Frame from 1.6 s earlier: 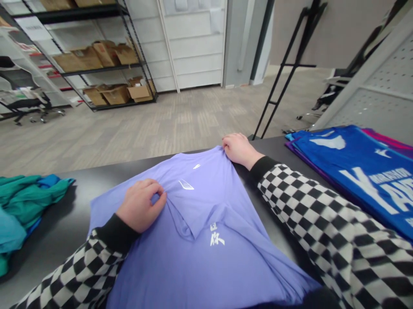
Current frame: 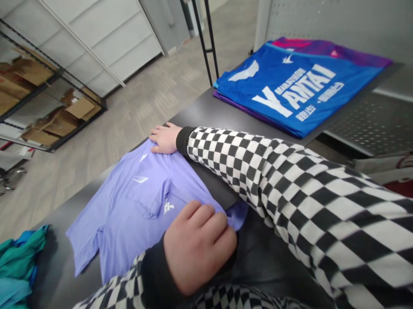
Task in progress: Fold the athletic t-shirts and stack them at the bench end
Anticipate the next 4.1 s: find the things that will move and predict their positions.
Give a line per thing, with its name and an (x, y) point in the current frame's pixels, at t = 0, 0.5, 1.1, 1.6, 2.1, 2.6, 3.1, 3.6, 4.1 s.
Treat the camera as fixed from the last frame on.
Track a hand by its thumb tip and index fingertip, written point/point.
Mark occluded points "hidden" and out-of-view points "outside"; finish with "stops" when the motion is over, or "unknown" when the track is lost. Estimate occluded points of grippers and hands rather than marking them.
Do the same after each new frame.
left hand: (229, 229)/(226, 235) (205, 244)/(208, 233) (132, 209)/(129, 198) (135, 194)/(133, 188) (125, 198)/(125, 191) (204, 252)/(209, 216) (205, 270)/(217, 256) (202, 238)/(208, 249) (197, 250)/(204, 268)
right hand: (151, 149)/(150, 140) (151, 149)/(150, 140) (150, 148)/(149, 139) (159, 133)/(161, 133) (152, 136)/(158, 134) (156, 139)/(158, 136) stops

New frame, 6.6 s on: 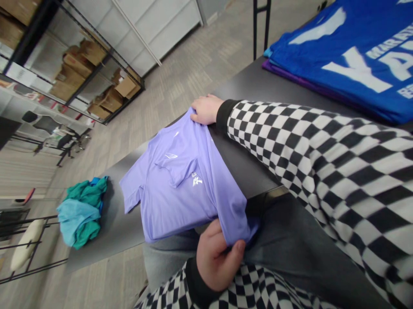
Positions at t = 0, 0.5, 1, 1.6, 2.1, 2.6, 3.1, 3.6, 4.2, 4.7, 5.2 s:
lavender t-shirt: (183, 178) (182, 178) (182, 178) (183, 178) (183, 178) (183, 179) (183, 178) (188, 180) (188, 180) (187, 178) (193, 180)
left hand: (242, 244)/(249, 248) (243, 223)/(244, 221) (233, 224)/(240, 220) (237, 222)/(238, 206) (249, 220)/(250, 218) (248, 228)/(252, 230) (254, 237)/(257, 232) (167, 179)/(174, 174) (172, 184)/(165, 165) (178, 196)/(180, 178) (124, 184)/(122, 185)
right hand: (192, 116)/(196, 111) (191, 115)/(196, 111) (192, 116)/(195, 111) (191, 116)/(196, 111) (191, 116)/(195, 111) (191, 116)/(195, 111) (191, 116)/(195, 111) (187, 108)/(192, 109) (189, 125)/(187, 111) (189, 125)/(188, 111) (187, 123)/(190, 104)

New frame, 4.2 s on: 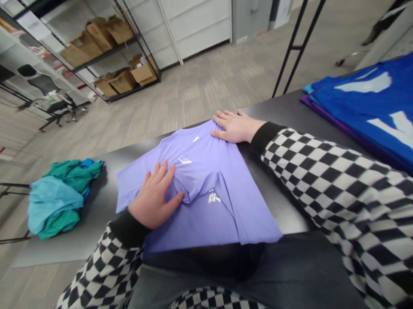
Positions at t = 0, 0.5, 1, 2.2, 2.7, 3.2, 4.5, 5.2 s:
lavender t-shirt: (197, 191) (198, 189) (200, 191) (210, 190) (213, 192) stops
left hand: (182, 192)/(177, 168) (188, 209)/(194, 188) (123, 176)/(119, 176) (185, 128)/(190, 130) (173, 138)/(175, 139) (175, 136)/(178, 137) (169, 133)/(172, 134) (196, 150)/(199, 136)
right hand: (211, 133)/(211, 118) (211, 133)/(212, 118) (212, 131)/(217, 112) (223, 129)/(222, 128) (221, 140)/(228, 141) (220, 141)/(229, 142) (226, 135)/(231, 137) (229, 133)/(228, 131)

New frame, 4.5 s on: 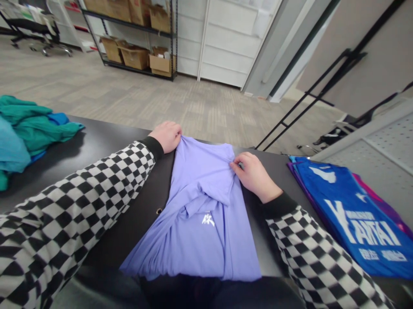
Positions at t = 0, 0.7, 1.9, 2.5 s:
left hand: (179, 136)/(180, 138) (202, 165)/(207, 153) (210, 182)/(218, 166) (212, 182)/(219, 166)
right hand: (232, 164)/(235, 168) (234, 164)/(233, 162) (132, 245)/(147, 252) (146, 284)/(171, 245)

